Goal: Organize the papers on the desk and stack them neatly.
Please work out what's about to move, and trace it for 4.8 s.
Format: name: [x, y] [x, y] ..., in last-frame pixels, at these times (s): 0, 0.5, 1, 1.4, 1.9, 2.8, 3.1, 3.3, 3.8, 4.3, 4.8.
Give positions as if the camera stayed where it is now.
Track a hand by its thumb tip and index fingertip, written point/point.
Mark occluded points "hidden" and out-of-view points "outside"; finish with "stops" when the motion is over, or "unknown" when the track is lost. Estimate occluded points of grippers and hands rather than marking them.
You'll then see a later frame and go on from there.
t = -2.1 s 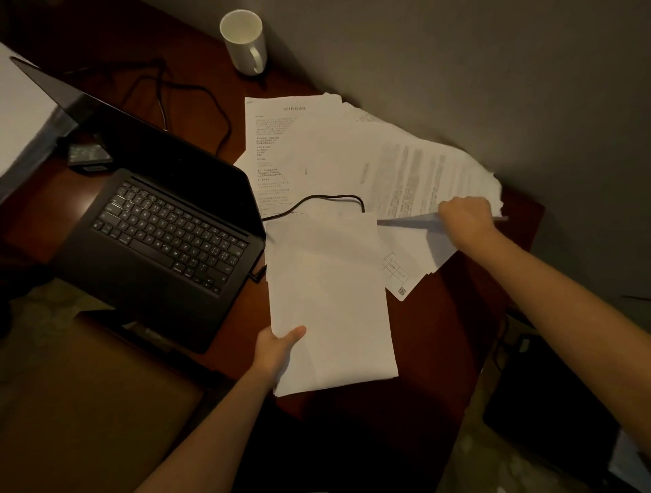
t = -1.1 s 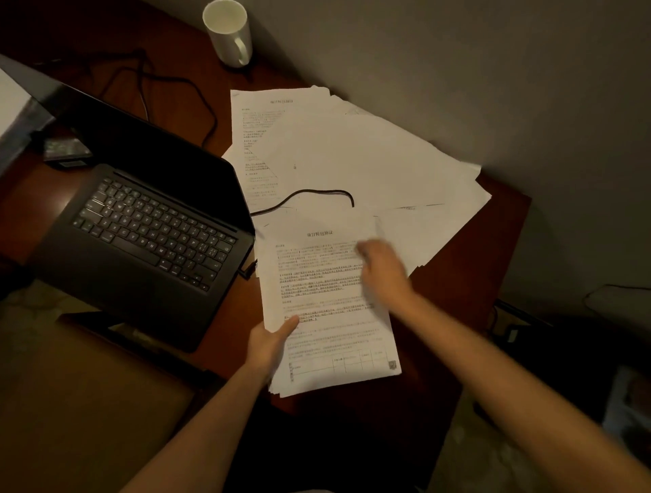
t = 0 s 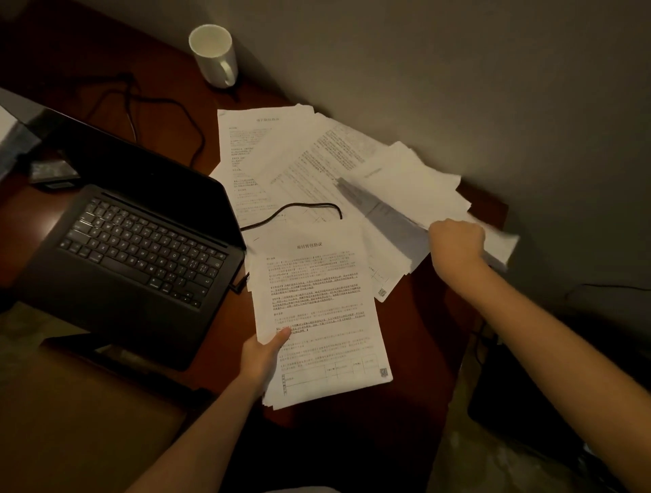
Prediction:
thick stack of white papers: [317, 315] [329, 330] [320, 324] [313, 333] [313, 327] [315, 329] [314, 332] [310, 340] [315, 326] stops
densely printed text document: [422, 203] [323, 317] [318, 326] [312, 339] [314, 331] [316, 338] [314, 343] [291, 359] hidden hidden hidden
document with sparse title page: [407, 171] [407, 171] [407, 171] [407, 171] [403, 216] [452, 234] [481, 260] [365, 283] [316, 323] [316, 317] [317, 315]
stapled agreement with QR code: hidden hidden hidden hidden hidden hidden hidden hidden [404, 271] [402, 263] [399, 257]
left hand: [289, 334]/[288, 328] [265, 316]/[288, 319] [291, 331]/[287, 330] [292, 335]/[285, 329] [292, 334]/[284, 327] [295, 336]/[288, 328] [293, 331]/[288, 331] [267, 315]/[287, 325] [293, 340]/[284, 332] [289, 337]/[283, 329] [291, 335]/[282, 327]
right hand: [455, 252]/[442, 246] [374, 330]/[365, 317] [380, 338]/[382, 345] [400, 300]/[404, 296] [405, 227]/[410, 239] [518, 257]/[502, 273] [473, 328]/[472, 318] [354, 345]/[357, 339] [322, 399]/[320, 415] [405, 264]/[430, 269] [426, 251]/[426, 250]

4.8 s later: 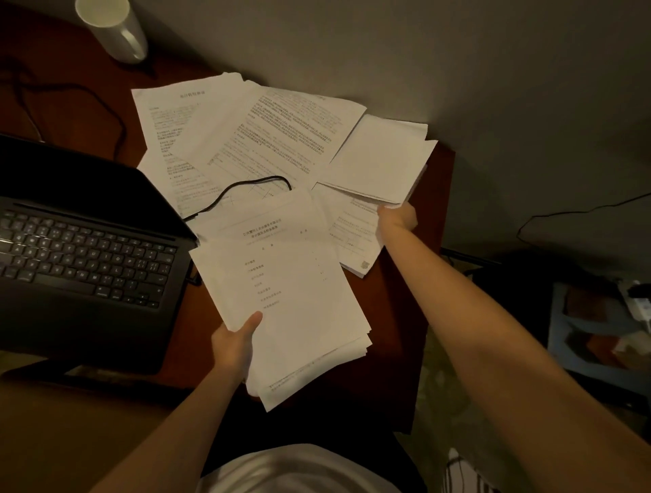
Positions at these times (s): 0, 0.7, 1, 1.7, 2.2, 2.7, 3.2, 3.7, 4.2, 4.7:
document with sparse title page: [281, 291] [279, 292] [277, 295] [271, 298] [275, 293] [276, 289] [280, 295] [278, 301] [240, 321] hidden
stapled agreement with QR code: [356, 219] [421, 244] [401, 270] [395, 283] [378, 300] [383, 292] [409, 295] [442, 348] [313, 313] [292, 302]
left hand: [260, 316]/[251, 310] [259, 317]/[250, 310] [259, 319]/[252, 315] [240, 306]/[252, 311] [263, 321]/[253, 315] [261, 319]/[252, 310] [263, 320]/[255, 312] [238, 308]/[253, 312] [226, 305]/[249, 308] [267, 315]/[258, 312]
right hand: [382, 208]/[382, 208] [441, 254]/[442, 248] [429, 282]/[426, 272] [414, 303]/[419, 291] [413, 285]/[463, 264] [414, 215]/[418, 204] [381, 221]/[377, 221] [307, 297]/[313, 303] [240, 247]/[237, 252] [329, 265]/[343, 254]

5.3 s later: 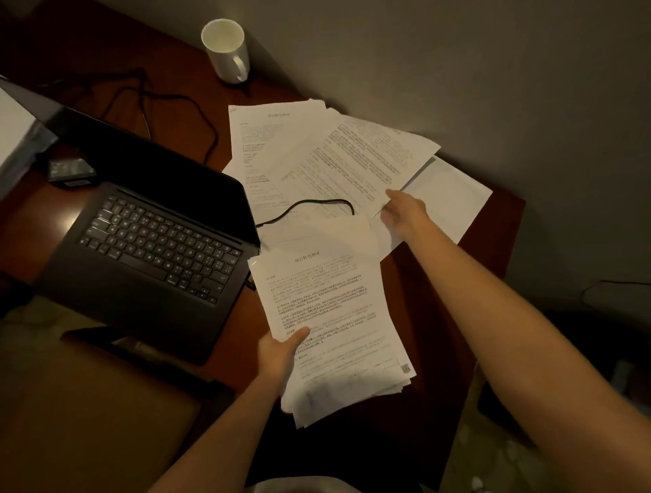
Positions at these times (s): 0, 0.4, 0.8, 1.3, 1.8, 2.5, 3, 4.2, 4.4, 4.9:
thick stack of white papers: [331, 325] [332, 324] [328, 327] [326, 332] [330, 334] [331, 335] [332, 340] [338, 308] [386, 280] [443, 282]
stapled agreement with QR code: [331, 325] [333, 324] [287, 302] hidden hidden hidden hidden hidden hidden hidden
printed pages with bold paragraphs: [364, 165] [376, 169] [366, 254] [329, 331] [331, 337] [332, 338] [344, 388] hidden hidden hidden
business license copy with ornate border: [446, 198] [446, 198] [446, 198] [446, 198] [428, 204] [438, 204] [360, 276] [351, 346] [398, 349] [484, 379]
left hand: [307, 332]/[300, 321] [309, 333]/[301, 322] [300, 330]/[299, 329] [309, 328]/[301, 323] [307, 332]/[300, 326] [310, 329]/[301, 324] [306, 329]/[301, 326] [307, 318]/[305, 309] [333, 310]/[329, 297] [371, 289]/[364, 262]
right hand: [382, 194]/[384, 195] [437, 159]/[431, 159] [404, 249]/[398, 246] [375, 303]/[372, 300] [417, 269]/[427, 239] [449, 250]/[447, 246] [410, 283]/[399, 275] [377, 334]/[391, 320] [404, 324]/[420, 294] [456, 322]/[478, 305]

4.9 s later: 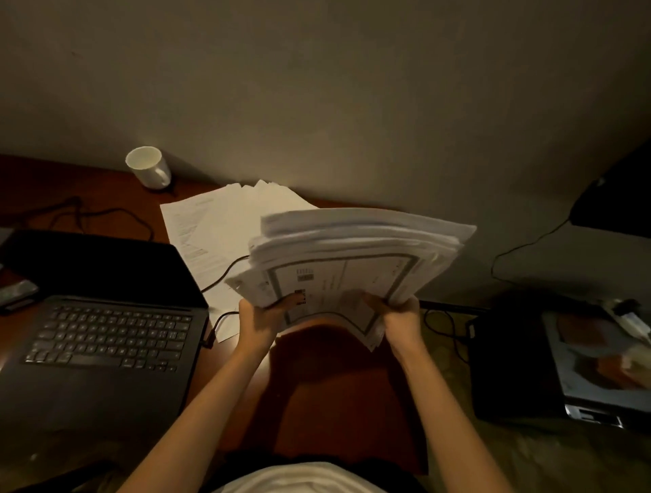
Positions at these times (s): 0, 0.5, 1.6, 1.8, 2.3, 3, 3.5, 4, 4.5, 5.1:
thick stack of white papers: [344, 272] [341, 299] [329, 314] [316, 304] [278, 355] [278, 341] [279, 344] [280, 345] [283, 353] [278, 361]
business license copy with ornate border: [341, 290] [344, 307] [329, 319] [315, 305] [279, 347] [274, 328] [275, 333] [278, 340] [283, 355] [274, 419]
fanned bunch of white sheets: [249, 208] [249, 208] [249, 208] [249, 208] [249, 208] [259, 217] [271, 211] [294, 186] [298, 217] [277, 325]
white sheet with round stamp: hidden hidden hidden hidden hidden [287, 238] [300, 232] [324, 196] [328, 226] [310, 319]
left hand: [296, 297]/[283, 277] [306, 294]/[288, 276] [290, 324]/[283, 301] [284, 324]/[275, 307] [260, 369]/[254, 366] [260, 364]/[254, 358] [261, 362]/[255, 358] [262, 361]/[256, 359] [261, 358]/[256, 361] [252, 352]/[258, 365]
right hand: [365, 299]/[374, 280] [361, 312]/[373, 296] [347, 343]/[353, 322] [340, 328]/[342, 320] [315, 316]/[322, 302] [306, 218]/[330, 212] [341, 211]/[347, 214] [379, 190]/[371, 193] [388, 250]/[389, 249] [365, 277]/[365, 280]

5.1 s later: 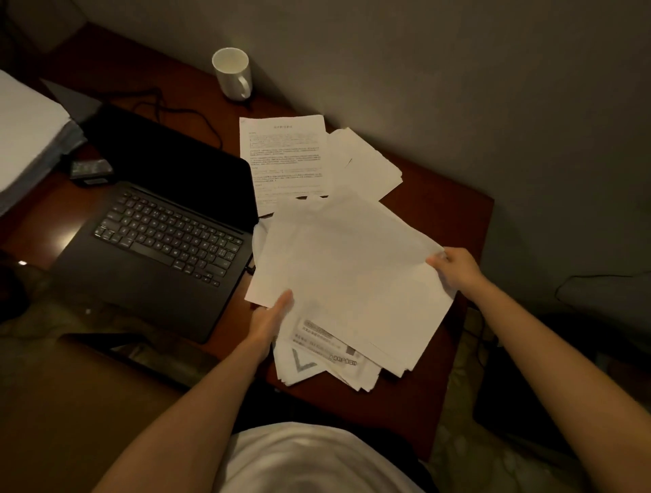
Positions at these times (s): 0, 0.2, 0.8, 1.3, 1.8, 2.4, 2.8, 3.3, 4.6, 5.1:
thick stack of white papers: [315, 310] [313, 311] [316, 309] [316, 310] [315, 308] [312, 302] [319, 307] [316, 302] [393, 238] [386, 269]
business license copy with ornate border: [302, 364] [302, 366] [296, 366] [302, 365] [300, 364] [289, 268] [283, 266] [292, 296] hidden hidden
fanned bunch of white sheets: [351, 285] [337, 283] [351, 298] [345, 288] [349, 285] [371, 279] [355, 307] [368, 299] [417, 267] [430, 290]
white sheet with round stamp: [356, 280] [345, 280] [359, 294] [348, 288] [351, 292] [388, 285] [351, 319] [376, 310] [385, 262] [377, 281]
left hand: [293, 293]/[295, 307] [299, 319]/[291, 312] [300, 320]/[291, 308] [299, 316]/[291, 305] [299, 315]/[290, 303] [300, 314]/[290, 300] [290, 313]/[285, 301] [274, 286]/[291, 293] [355, 245]/[338, 210] [346, 237]/[338, 188]
right hand: [429, 257]/[426, 259] [414, 253]/[414, 252] [434, 306]/[444, 293] [427, 271]/[421, 261] [386, 265]/[409, 249] [425, 288]/[433, 288] [391, 334]/[401, 336] [414, 287]/[413, 282] [430, 260]/[452, 239] [408, 306]/[429, 277]

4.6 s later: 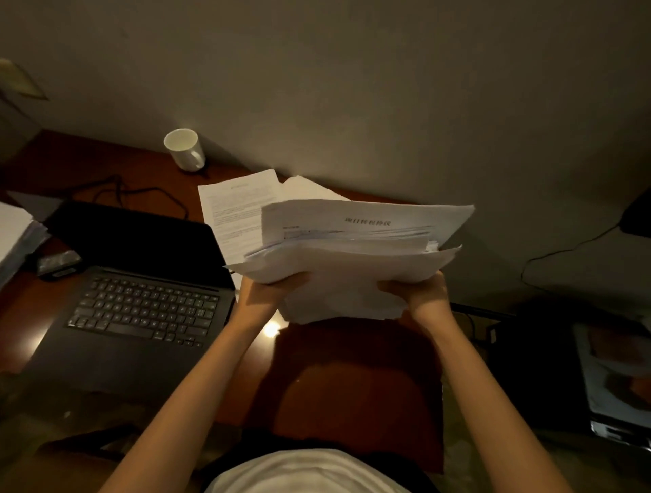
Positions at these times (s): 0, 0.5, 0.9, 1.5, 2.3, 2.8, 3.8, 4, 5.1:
thick stack of white papers: [348, 262] [347, 290] [345, 291] [348, 289] [343, 340] [334, 341] [329, 345] stops
fanned bunch of white sheets: [346, 280] [343, 298] [340, 300] [346, 292] [343, 340] [334, 343] [329, 345] [329, 345] hidden
white sheet with round stamp: [346, 285] [341, 303] [338, 304] [346, 294] [343, 338] [335, 336] [431, 259] [437, 254] [328, 341]
left hand: [315, 276]/[293, 249] [299, 270]/[287, 231] [262, 248]/[281, 235] [272, 255]/[268, 232] [298, 349]/[287, 339] [294, 354]/[282, 343] [295, 356]/[282, 345] [295, 358]/[282, 345] [289, 339]/[287, 340]
right hand: [385, 274]/[400, 252] [378, 319]/[389, 289] [376, 319]/[380, 289] [380, 299]/[386, 288] [353, 352]/[354, 361] [422, 315]/[420, 317] [522, 265]/[519, 258] [520, 258]/[518, 251] [412, 323]/[409, 323]

